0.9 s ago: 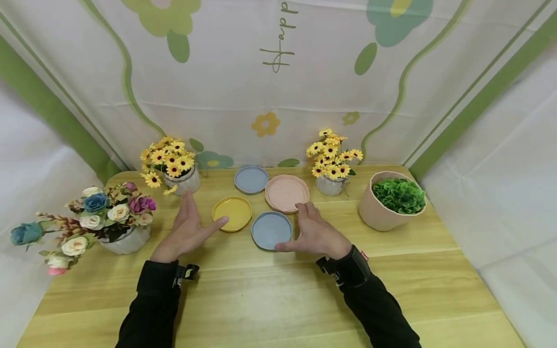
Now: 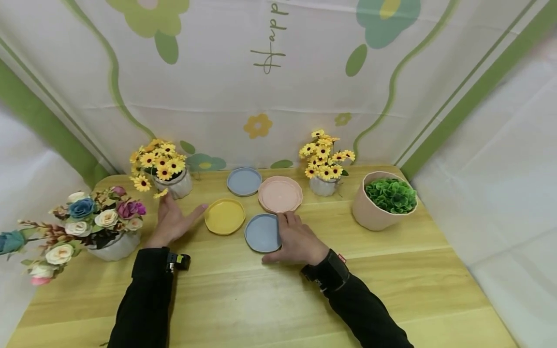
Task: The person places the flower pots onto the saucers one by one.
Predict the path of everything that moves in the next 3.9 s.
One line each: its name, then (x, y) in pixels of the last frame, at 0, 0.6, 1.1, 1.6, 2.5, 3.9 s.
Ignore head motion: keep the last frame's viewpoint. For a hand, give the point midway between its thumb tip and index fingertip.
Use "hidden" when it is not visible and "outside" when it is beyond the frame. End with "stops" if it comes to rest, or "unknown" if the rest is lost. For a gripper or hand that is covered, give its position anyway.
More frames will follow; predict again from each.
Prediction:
white pot of yellow daisies: (169, 172) (168, 170) (167, 169) (167, 169) (168, 172) (174, 201)
blue saucer: (264, 233) (263, 234) (262, 234) (263, 235) (261, 251) (255, 257)
left hand: (180, 197) (167, 177) (167, 169) (167, 169) (167, 172) (176, 201)
right hand: (268, 237) (261, 236) (261, 236) (261, 237) (260, 253) (253, 260)

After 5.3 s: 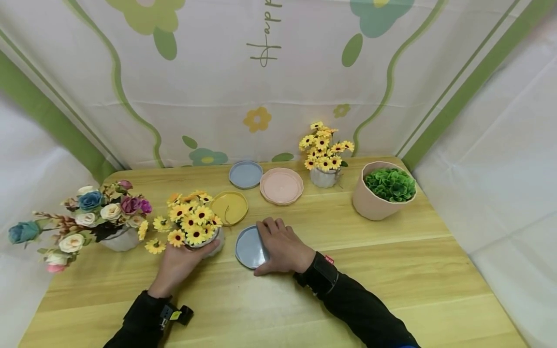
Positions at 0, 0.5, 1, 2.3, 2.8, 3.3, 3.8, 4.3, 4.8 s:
white pot of yellow daisies: (196, 227) (208, 230) (210, 227) (254, 228) (253, 231) (247, 234) (228, 239) (203, 241) (183, 231)
blue saucer: (255, 246) (255, 247) hidden (264, 257) (263, 260) hidden hidden hidden hidden
left hand: (203, 228) (217, 231) (218, 227) (263, 233) (264, 234) (260, 238) (243, 243) (219, 242) (195, 235)

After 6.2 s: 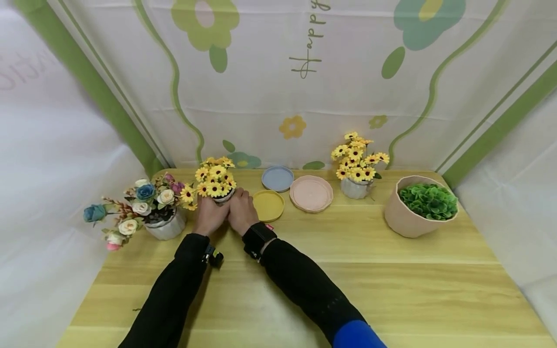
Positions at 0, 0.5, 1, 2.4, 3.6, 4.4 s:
white pot of yellow daisies: (217, 184) (219, 172) (221, 164) stops
yellow saucer: (267, 206) (267, 206) (267, 206) (263, 206) (269, 224) (285, 246)
left hand: (226, 191) (225, 177) (226, 170) (194, 220) (161, 221) (158, 209)
right hand: (233, 201) (234, 189) (235, 181) (263, 210) (271, 230) (285, 249)

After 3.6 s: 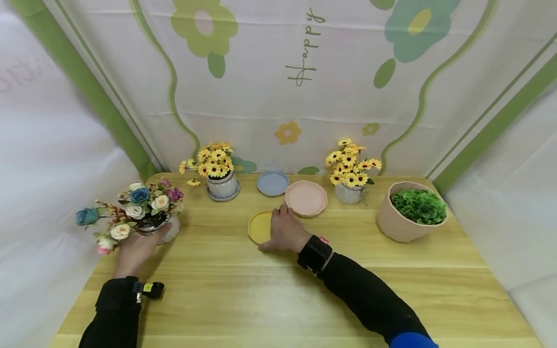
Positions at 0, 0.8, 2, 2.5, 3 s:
yellow saucer: (265, 227) (279, 249) (292, 258) stops
white pot of multicolored roses: (146, 213) (147, 212) (169, 220) (188, 223) (203, 225)
left hand: (155, 224) (152, 212) (175, 232) (205, 239) (212, 237)
right hand: (266, 234) (280, 253) (293, 261) stops

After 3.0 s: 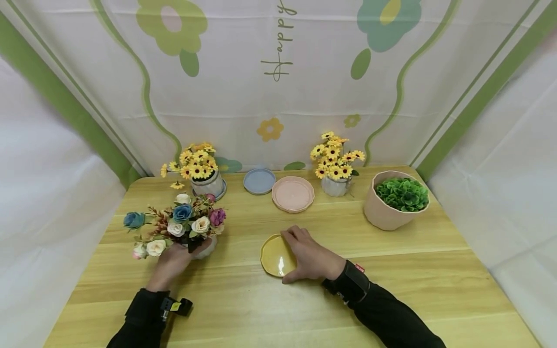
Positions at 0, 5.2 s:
yellow saucer: (280, 255) (269, 262)
right hand: (280, 258) (266, 249)

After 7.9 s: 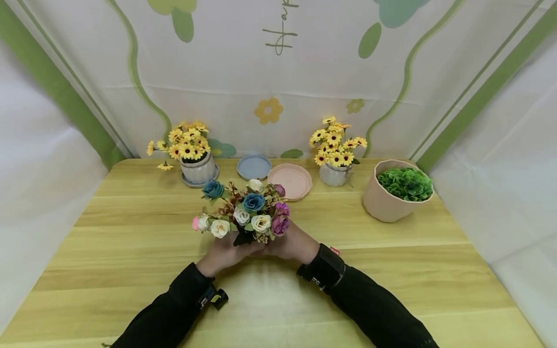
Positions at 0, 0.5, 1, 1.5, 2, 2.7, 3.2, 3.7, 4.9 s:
white pot of multicolored roses: (251, 217) (242, 210) (232, 204) (221, 199) (211, 193) (199, 188) (191, 184) (187, 180) (185, 178)
left hand: (258, 228) (249, 221) (238, 215) (231, 210) (220, 200) (213, 196) (202, 194) (198, 190) (194, 189)
right hand: (246, 235) (238, 228) (229, 223) (221, 218) (212, 211) (205, 207) (204, 217) stops

